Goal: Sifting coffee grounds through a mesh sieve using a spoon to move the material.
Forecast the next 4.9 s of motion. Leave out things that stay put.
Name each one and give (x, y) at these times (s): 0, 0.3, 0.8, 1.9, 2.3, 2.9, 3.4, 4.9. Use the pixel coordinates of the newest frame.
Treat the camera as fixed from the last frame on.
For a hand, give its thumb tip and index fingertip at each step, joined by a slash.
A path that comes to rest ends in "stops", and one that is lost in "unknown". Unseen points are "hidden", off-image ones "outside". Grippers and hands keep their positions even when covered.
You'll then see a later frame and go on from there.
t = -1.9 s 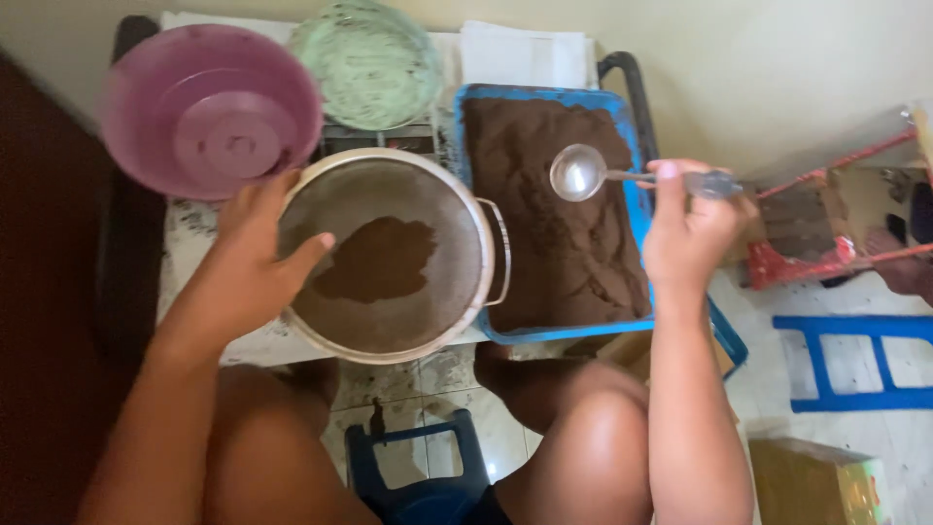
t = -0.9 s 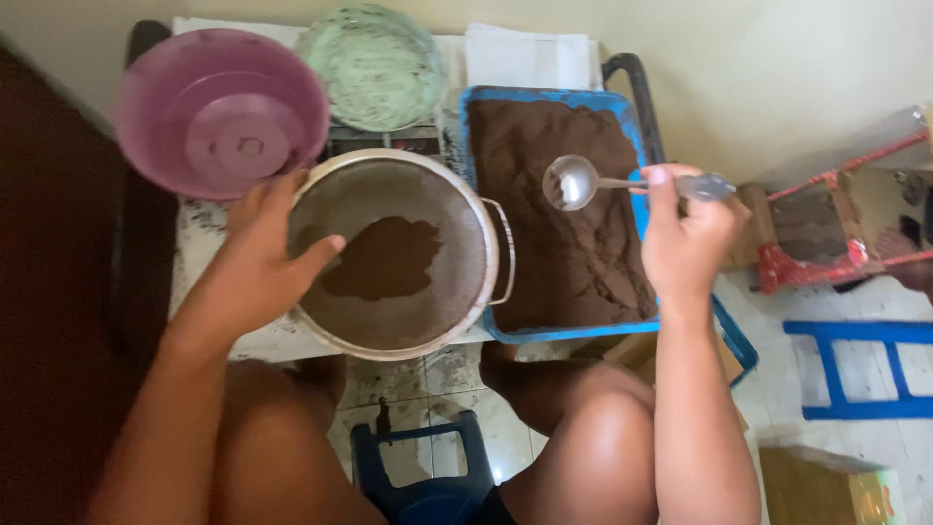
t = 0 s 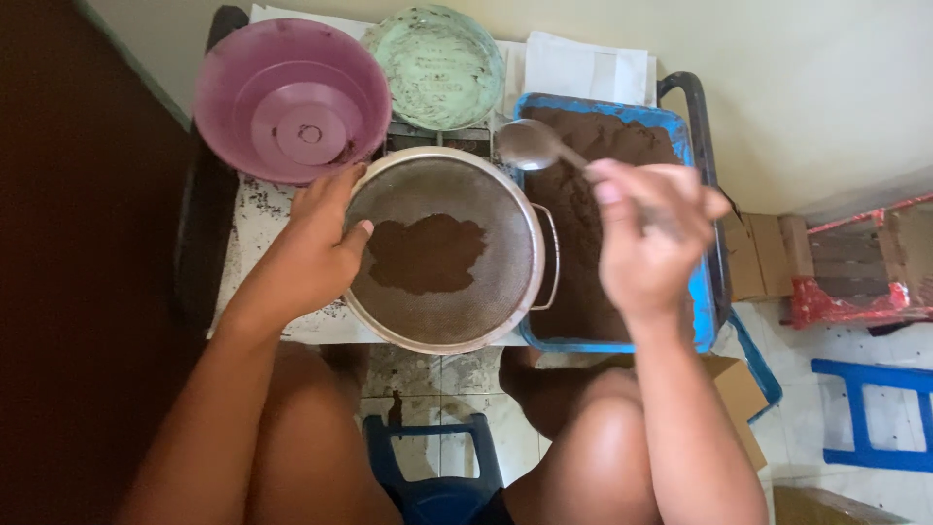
metal spoon: (580, 162) (689, 187) (655, 210) (553, 167) (675, 171) (672, 197) (653, 201) (665, 150)
left hand: (366, 222)/(372, 153) (379, 222)/(382, 159) (382, 231)/(379, 162) (382, 228)/(378, 154) (381, 233)/(376, 156) (384, 236)/(380, 167) (385, 237)/(384, 162) (372, 229)/(373, 161)
right hand: (609, 175)/(598, 172) (740, 183)/(717, 184) (669, 199)/(655, 203) (587, 201)/(571, 189) (711, 174)/(694, 173) (679, 188)/(661, 190) (669, 192)/(654, 200) (686, 162)/(681, 151)

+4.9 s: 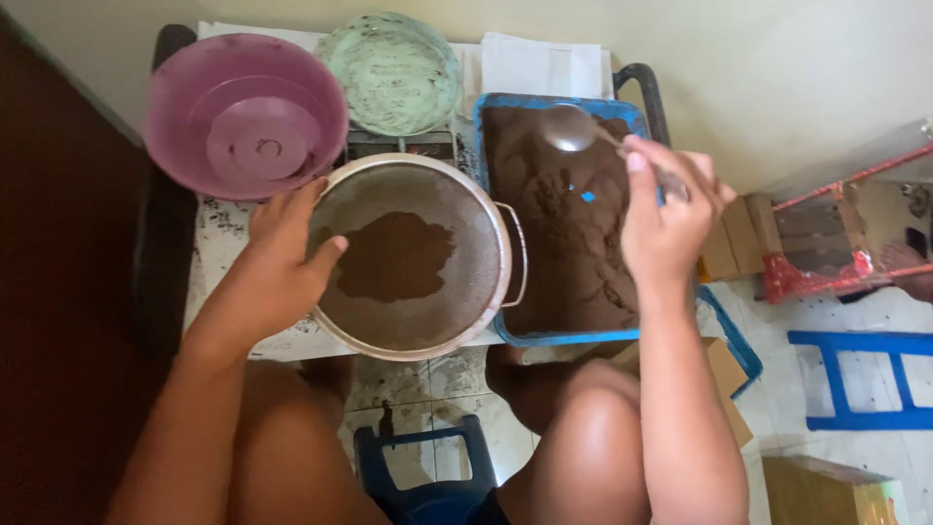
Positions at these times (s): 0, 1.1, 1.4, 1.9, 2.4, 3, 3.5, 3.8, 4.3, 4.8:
metal spoon: (615, 143) (609, 196) (620, 181) (438, 214) (613, 155) (612, 203) (579, 174) (481, 199) (623, 162) (624, 190)
right hand: (637, 154)/(630, 143) (621, 193)/(617, 190) (646, 174)/(634, 175) (450, 227)/(431, 236) (627, 166)/(619, 162) (619, 201)/(617, 198) (616, 171)/(603, 174) (495, 217)/(485, 216) (647, 166)/(638, 161) (632, 196)/(624, 189)

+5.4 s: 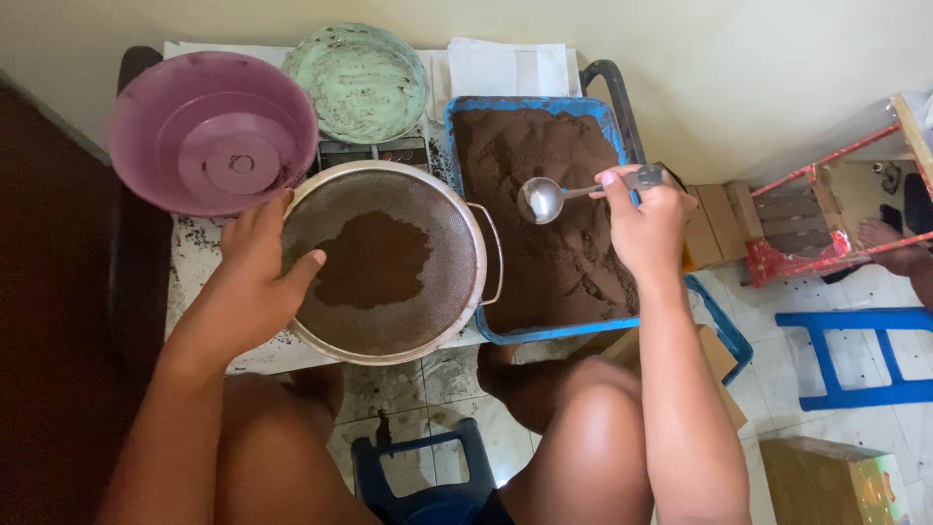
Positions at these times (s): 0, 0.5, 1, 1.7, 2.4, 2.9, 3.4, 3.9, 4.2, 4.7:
metal spoon: (585, 191) (447, 208) (618, 162) (599, 200) (593, 180) (592, 161) (580, 199) (587, 206) (591, 204) (499, 203)
left hand: (311, 262)/(293, 187) (320, 261)/(294, 189) (321, 264)/(294, 187) (328, 264)/(306, 183) stops
right hand: (607, 177)/(600, 180) (458, 222)/(449, 226) (634, 164)/(627, 159) (614, 193)/(606, 199) (631, 172)/(617, 173) (609, 166)/(598, 164) (592, 200)/(580, 201) (593, 205)/(584, 206) (609, 194)/(599, 205) (524, 215)/(509, 207)

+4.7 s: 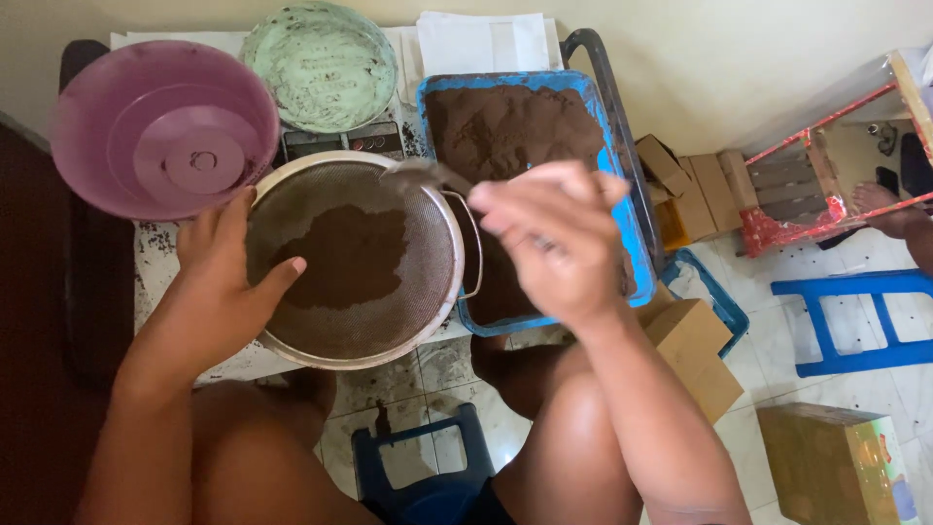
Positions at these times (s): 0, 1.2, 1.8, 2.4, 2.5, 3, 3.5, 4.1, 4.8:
metal spoon: (466, 193) (563, 181) (573, 188) (531, 172) (488, 187) (374, 231) (410, 254) (370, 223) (460, 156)
round metal mesh sieve: (353, 260) (354, 261) (352, 260) (355, 259) (356, 257) (354, 259) (357, 257) (354, 258) (351, 213)
left hand: (297, 262)/(258, 180) (298, 263)/(268, 178) (296, 265)/(259, 178) (300, 264)/(257, 174) (302, 262)/(252, 187) (300, 265)/(256, 189) (298, 264)/(253, 189) (289, 268)/(246, 184) (223, 224)/(236, 218)
right hand: (495, 204)/(476, 197) (573, 176)/(564, 178) (585, 179)/(577, 188) (572, 154)/(554, 162) (517, 179)/(503, 180) (396, 247)/(379, 245) (429, 249)/(428, 253) (389, 230)/(379, 229) (513, 179)/(494, 168)

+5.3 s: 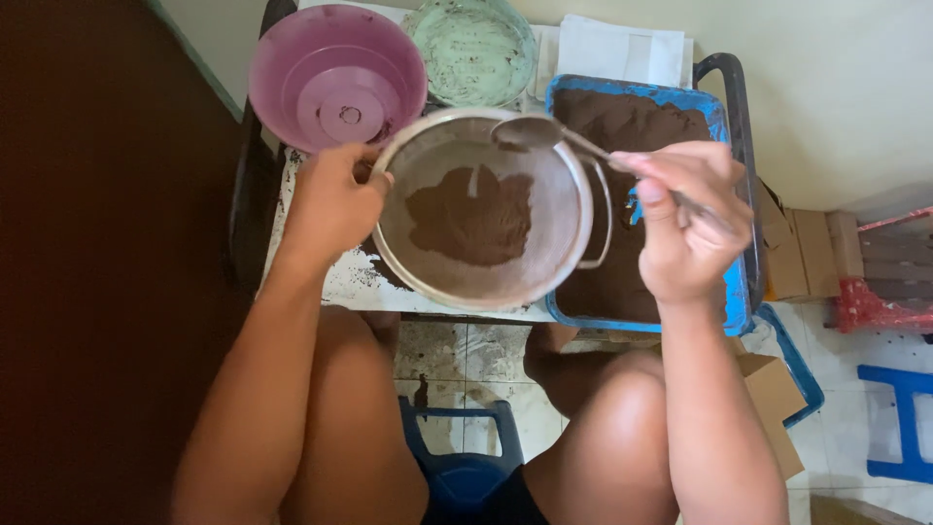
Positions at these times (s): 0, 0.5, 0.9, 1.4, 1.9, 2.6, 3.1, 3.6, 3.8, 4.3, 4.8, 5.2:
metal spoon: (601, 153) (530, 167) (502, 233) (557, 226) (503, 214) (545, 203) (532, 208) (494, 217) (539, 212) (534, 214) (515, 214) (575, 204)
round metal mesh sieve: (480, 207) (473, 224) stops
left hand: (385, 174)/(392, 160) (391, 185)/(386, 172) (395, 170)/(379, 152) (416, 189)/(392, 152) (426, 198)/(397, 154) (417, 182)/(399, 146) (432, 188)/(405, 139) (414, 164)/(407, 137) (414, 169)/(408, 138) (417, 174)/(406, 141) (413, 169)/(412, 129) (414, 182)/(408, 141)
right hand: (650, 178)/(633, 168) (548, 189)/(543, 178) (516, 246)/(504, 247) (580, 242)/(569, 246) (518, 228)/(505, 230) (574, 213)/(563, 217) (550, 220)/(539, 225) (514, 229)/(497, 234) (558, 225)/(549, 227) (549, 229)/(542, 233) (532, 227)/(520, 229) (599, 212)/(589, 222)

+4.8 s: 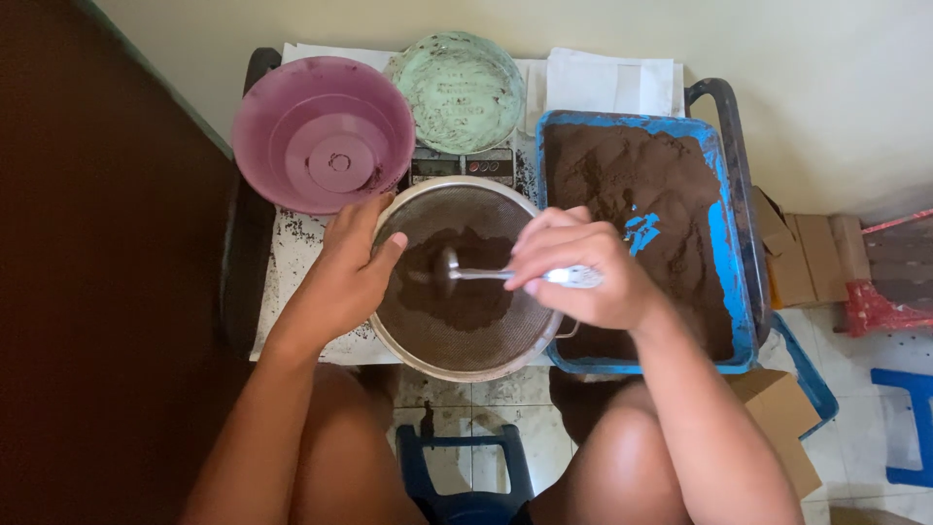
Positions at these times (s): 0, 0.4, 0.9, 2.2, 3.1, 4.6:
metal spoon: (506, 274) (567, 261) (495, 273) (533, 267) (532, 264) (502, 265)
right hand: (524, 286)/(512, 290) (593, 271)/(583, 279) (516, 286)/(497, 292) (548, 279)/(544, 287) (552, 276)/(543, 282) (524, 271)/(514, 273)

